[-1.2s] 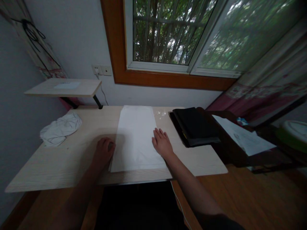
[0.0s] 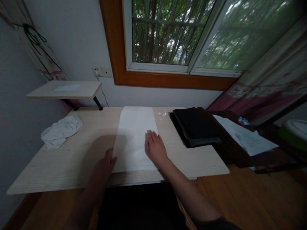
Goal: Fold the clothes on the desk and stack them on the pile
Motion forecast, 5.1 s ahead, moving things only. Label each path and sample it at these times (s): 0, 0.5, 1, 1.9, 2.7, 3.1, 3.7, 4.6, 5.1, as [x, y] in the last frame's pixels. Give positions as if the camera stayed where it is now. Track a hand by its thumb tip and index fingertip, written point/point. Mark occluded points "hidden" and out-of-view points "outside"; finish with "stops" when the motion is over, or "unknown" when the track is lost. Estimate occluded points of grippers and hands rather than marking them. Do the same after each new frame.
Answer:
white folded garment: [136, 137] [136, 137] [137, 135] [137, 138] [138, 140] [138, 146] stops
left hand: [114, 157]/[112, 150] [112, 157]/[112, 149] [130, 150]/[129, 140] [116, 145]/[113, 135] [116, 151]/[116, 143] [115, 159]/[113, 158] [118, 142]/[115, 145] [118, 142]/[114, 144] [116, 149]/[113, 152]

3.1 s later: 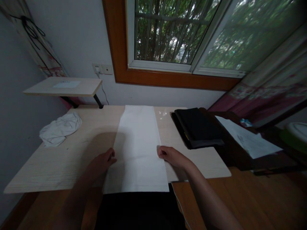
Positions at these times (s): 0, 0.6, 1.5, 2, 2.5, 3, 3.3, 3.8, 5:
white folded garment: [138, 146] [138, 146] [139, 145] [139, 147] [138, 144] [138, 144] [138, 144] [138, 144] [135, 152]
left hand: [115, 159]/[113, 157] [118, 141]/[115, 144] [118, 141]/[115, 143] [116, 148]/[113, 151] [126, 138]/[128, 135] [128, 133]/[128, 125] [126, 133]/[126, 125] [124, 137]/[125, 129] [131, 128]/[131, 121]
right hand: [161, 157]/[160, 158] [159, 140]/[157, 134] [159, 140]/[158, 133] [161, 147]/[157, 143] [149, 138]/[145, 132] [145, 134]/[147, 126] [148, 134]/[149, 126] [148, 138]/[149, 130] [148, 153]/[148, 142]

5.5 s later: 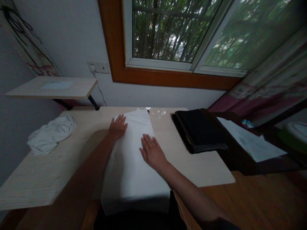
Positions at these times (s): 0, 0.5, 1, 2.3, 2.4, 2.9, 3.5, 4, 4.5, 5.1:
white folded garment: [134, 157] [134, 157] [136, 157] [133, 157] [133, 157] [131, 154] [130, 152] stops
left hand: [127, 124]/[126, 118] [125, 124]/[126, 117] [126, 124]/[126, 117] [122, 124]/[122, 118] [121, 124]/[122, 117] [122, 120]/[122, 114] [123, 117]/[124, 112] [119, 126]/[122, 123] [112, 147]/[116, 142] [114, 145]/[117, 138]
right hand: [141, 149]/[141, 139] [130, 125]/[130, 118] [143, 118]/[144, 112] [149, 135]/[147, 129] [149, 136]/[146, 131] [148, 133]/[146, 127] [149, 132]/[146, 130] [149, 131]/[146, 130] [150, 133]/[147, 130] [150, 140]/[147, 135]

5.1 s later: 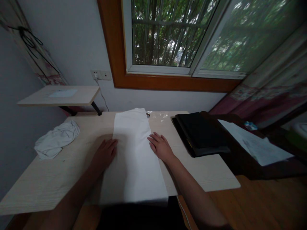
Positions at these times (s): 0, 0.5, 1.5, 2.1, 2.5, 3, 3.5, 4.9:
left hand: [115, 149]/[119, 142] [118, 136]/[121, 130] [127, 124]/[128, 118] [112, 133]/[115, 127] [109, 148]/[115, 140] [114, 167]/[122, 161] [110, 163]/[112, 165] [105, 169]/[117, 161]
right hand: [151, 144]/[147, 139] [150, 132]/[147, 129] [138, 125]/[139, 119] [155, 132]/[152, 126] [159, 146]/[153, 138] [155, 165]/[151, 161] [159, 158]/[160, 160] [160, 166]/[151, 157]

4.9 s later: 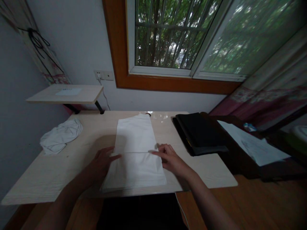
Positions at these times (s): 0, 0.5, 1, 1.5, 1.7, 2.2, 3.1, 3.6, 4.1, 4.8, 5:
white folded garment: [135, 152] [135, 150] [136, 148] [134, 165] [133, 165] [133, 165] [132, 162] [132, 157] [133, 153] stops
left hand: [107, 165]/[118, 158] [115, 137]/[116, 135] [118, 149]/[113, 134] [114, 152]/[111, 140] [116, 144]/[112, 132] [113, 138]/[110, 132] [117, 136]/[112, 126] [117, 132]/[110, 123] [115, 128]/[106, 118] [126, 146]/[128, 138] [120, 150]/[122, 141]
right hand: [160, 163]/[152, 154] [154, 137]/[152, 135] [154, 144]/[156, 132] [154, 153]/[150, 143] [153, 143]/[151, 141] [154, 139]/[152, 137] [148, 135]/[147, 134] [149, 131]/[148, 129] [149, 127]/[149, 122] [139, 144]/[138, 136] [146, 145]/[145, 137]

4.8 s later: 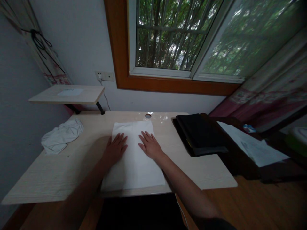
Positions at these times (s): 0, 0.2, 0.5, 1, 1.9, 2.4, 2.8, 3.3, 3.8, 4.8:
white folded garment: [133, 155] [133, 154] [133, 154] [133, 147] [132, 134] [132, 135] [133, 138] stops
left hand: [126, 146]/[129, 138] [121, 150]/[123, 142] [111, 164]/[110, 151] [115, 154]/[120, 146] [113, 152]/[110, 141] [110, 151]/[101, 139] [108, 160]/[109, 149] [128, 144]/[131, 137] [121, 141]/[122, 134] [118, 143]/[120, 137]
right hand: [140, 145]/[139, 136] [147, 145]/[146, 137] [155, 154]/[154, 144] [153, 147]/[151, 139] [152, 147]/[152, 139] [157, 150]/[156, 143] [161, 154]/[157, 149] [132, 143]/[133, 135] [143, 143]/[146, 134] [149, 152]/[147, 142]

